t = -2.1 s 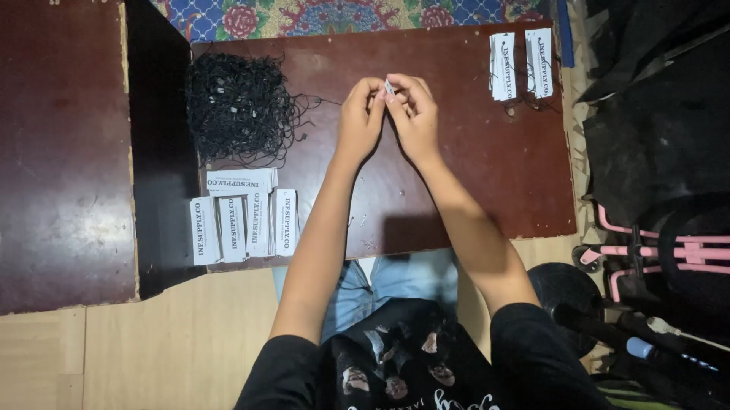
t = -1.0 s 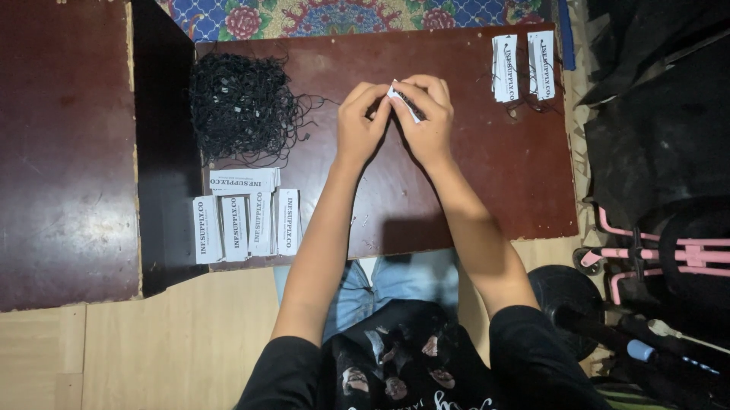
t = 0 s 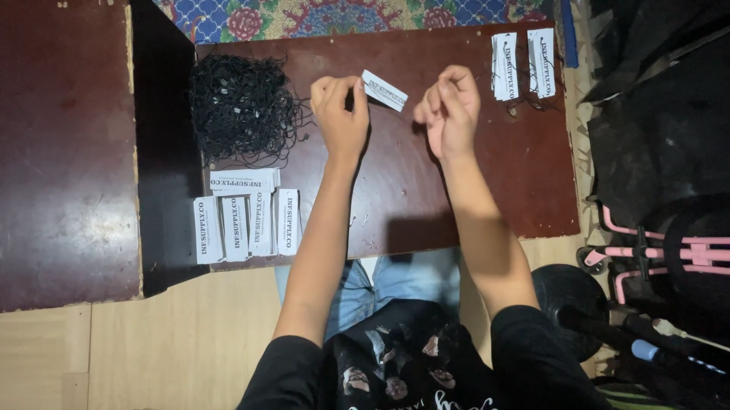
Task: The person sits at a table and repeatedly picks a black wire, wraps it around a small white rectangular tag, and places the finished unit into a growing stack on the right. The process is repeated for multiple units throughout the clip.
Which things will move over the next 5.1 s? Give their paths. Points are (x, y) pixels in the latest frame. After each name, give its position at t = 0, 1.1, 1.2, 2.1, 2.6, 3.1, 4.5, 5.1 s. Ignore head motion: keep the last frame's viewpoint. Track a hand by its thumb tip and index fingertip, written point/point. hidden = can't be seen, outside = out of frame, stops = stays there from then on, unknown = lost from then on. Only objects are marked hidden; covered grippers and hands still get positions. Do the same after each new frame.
white printed tag: (384, 91) (376, 86) (376, 86) (572, 45) (546, 57) stops
thin black string: (394, 89) (376, 85) (376, 84) (568, 54) (544, 61) hidden hidden hidden
thin black string: hidden hidden hidden hidden hidden hidden (376, 107) (410, 88)
left hand: (361, 84)/(360, 85) (348, 79)/(351, 74) (347, 79)/(350, 74) (351, 78)/(357, 77) (349, 79)/(357, 80) (356, 88)/(336, 68) (383, 97)/(386, 83) (321, 83)/(315, 75)
right hand: (444, 82)/(444, 80) (386, 106)/(394, 87) (387, 105)/(395, 86) (560, 73)/(574, 67) (539, 82)/(555, 74) (499, 70)/(514, 55) (393, 105)/(393, 100) (452, 68)/(448, 68)

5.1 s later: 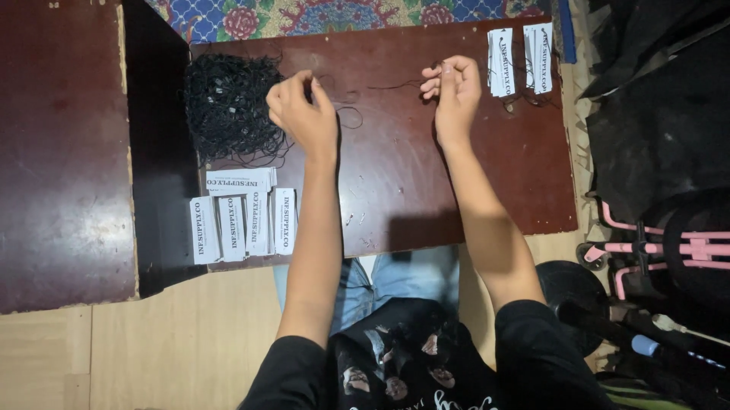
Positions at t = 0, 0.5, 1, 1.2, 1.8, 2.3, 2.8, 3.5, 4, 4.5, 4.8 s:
white printed tag: (284, 221) (284, 221) (284, 221) (284, 221) (284, 221) (284, 221) (284, 222) (399, 90) (393, 98) (389, 95) (385, 106)
thin black string: (406, 85) (400, 91) (381, 106) (376, 106) (364, 114) (369, 114) (367, 116) (373, 117) (375, 118) (378, 114) (379, 109)
left hand: (316, 82)/(310, 74) (400, 103)/(410, 110) (368, 84)/(378, 83) (354, 80)/(362, 77) (341, 75)/(346, 73) (361, 77)/(365, 78) (359, 76)/(365, 75) (375, 84)/(375, 77) (377, 92)/(378, 82) (381, 93)/(386, 84) (375, 88)/(377, 85)
right hand: (448, 65)/(444, 65) (418, 80)/(415, 79) (390, 115)/(394, 115) (393, 125)/(396, 126) (385, 130)/(381, 129) (287, 218)/(286, 186) (291, 209)/(278, 187) (399, 84)/(398, 61) (392, 94)/(384, 76) (393, 86)/(393, 83) (390, 92)/(392, 90)

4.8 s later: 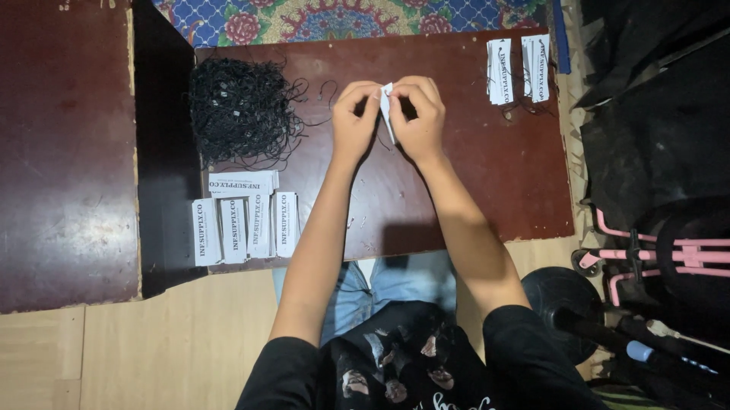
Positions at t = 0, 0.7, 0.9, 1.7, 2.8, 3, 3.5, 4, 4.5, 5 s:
white printed tag: (388, 112) (371, 95) (377, 95) (388, 73) (503, 68) stops
thin black string: (382, 114) (371, 94) (376, 96) (388, 77) (505, 73) (505, 75) (503, 78) (503, 78) hidden hidden
thin black string: hidden hidden hidden hidden hidden hidden (369, 101) (366, 100) (390, 100) (395, 102)
left hand: (377, 94)/(379, 91) (346, 83)/(350, 80) (351, 84)/(356, 81) (347, 82)/(350, 76) (341, 86)/(339, 76) (350, 97)/(334, 66) (362, 92)/(360, 70) (335, 84)/(337, 76) (322, 81)/(325, 87) (378, 95)/(375, 94)
right hand: (393, 98)/(395, 95) (394, 107)/(395, 104) (377, 116)/(389, 99) (397, 100)/(404, 84) (491, 85)/(510, 75) (474, 81)/(489, 69) (391, 111)/(393, 99) (379, 116)/(376, 106) (415, 100)/(418, 98) (411, 95)/(411, 90)

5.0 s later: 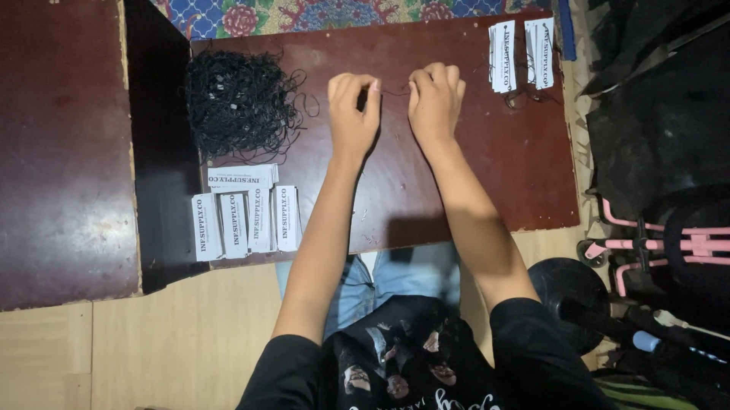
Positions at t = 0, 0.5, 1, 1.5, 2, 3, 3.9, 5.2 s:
white printed tag: (287, 219) (287, 219) (287, 219) (287, 219) (285, 218) (399, 72) (401, 81) (394, 87)
thin black string: (395, 92) (395, 89) (390, 89) (386, 93) (381, 97) (373, 96) (374, 95) (384, 96)
right hand: (411, 84)/(411, 79) (408, 81)/(406, 81) (395, 87)/(395, 87) (337, 133)/(340, 124) (293, 212)/(281, 184) (411, 75)/(414, 64) (409, 84)/(407, 75) (390, 93)/(392, 87)

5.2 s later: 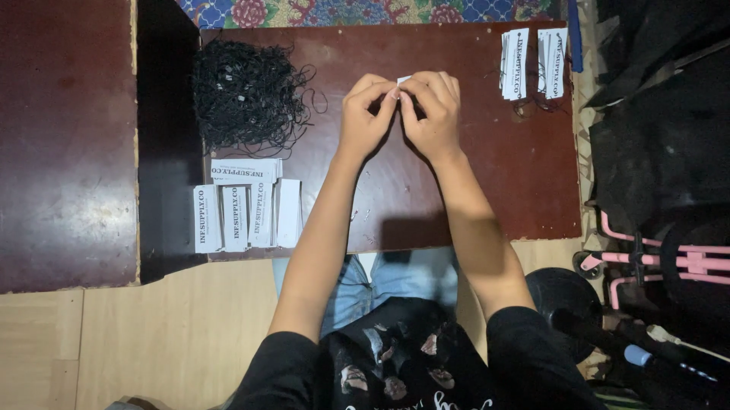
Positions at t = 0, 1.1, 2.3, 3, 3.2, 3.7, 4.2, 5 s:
white printed tag: (406, 87) (397, 89) (391, 89) (591, 55) (565, 59) (552, 59) stops
thin black string: (395, 96) (396, 91) (388, 89) (588, 63) (563, 66) stops
left hand: (396, 91)/(398, 87) (372, 82)/(370, 84) (364, 75)/(366, 78) (367, 75)/(368, 78) (367, 74)/(368, 79) (368, 74)/(369, 79) (363, 71)/(364, 76) (353, 90)/(349, 69)
right hand: (401, 93)/(404, 87) (414, 96)/(417, 90) (392, 111)/(395, 91) (574, 76)/(590, 66) (557, 76)/(573, 65) (546, 73)/(561, 64) (549, 67)/(563, 58) (404, 94)/(408, 79)

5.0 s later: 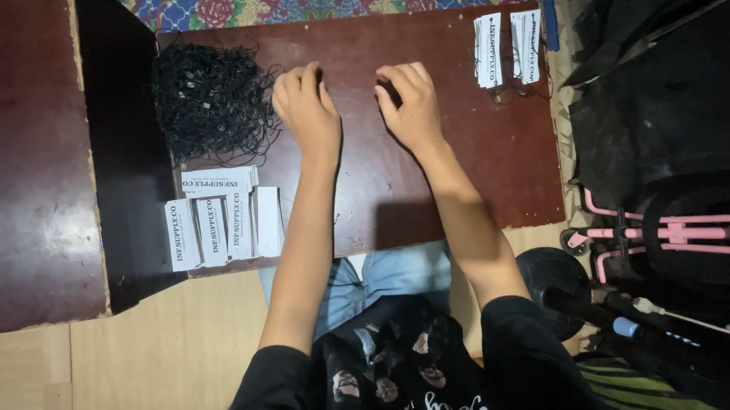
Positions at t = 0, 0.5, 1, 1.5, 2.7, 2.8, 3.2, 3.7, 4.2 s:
white printed tag: (269, 221) (269, 221) (269, 221) (269, 221) (269, 221) (269, 221) (269, 221) (267, 224) (341, 90)
thin black string: hidden (342, 89) (345, 94) (345, 96) (351, 96) (351, 97) (350, 109) stops
left hand: (325, 88)/(318, 67) (352, 91)/(363, 75) (322, 91)/(331, 69) (336, 73)/(333, 66) (329, 68)/(331, 66) (325, 67)/(329, 66) (326, 68)/(332, 77) (327, 67)/(334, 71) (336, 71)/(336, 70)
right hand: (378, 90)/(381, 74) (378, 92)/(379, 80) (357, 116)/(352, 98) (355, 107)/(357, 101) (361, 100)/(360, 85) (357, 102)/(359, 87) (274, 205)/(261, 189) (274, 206)/(255, 181) (358, 84)/(361, 71)

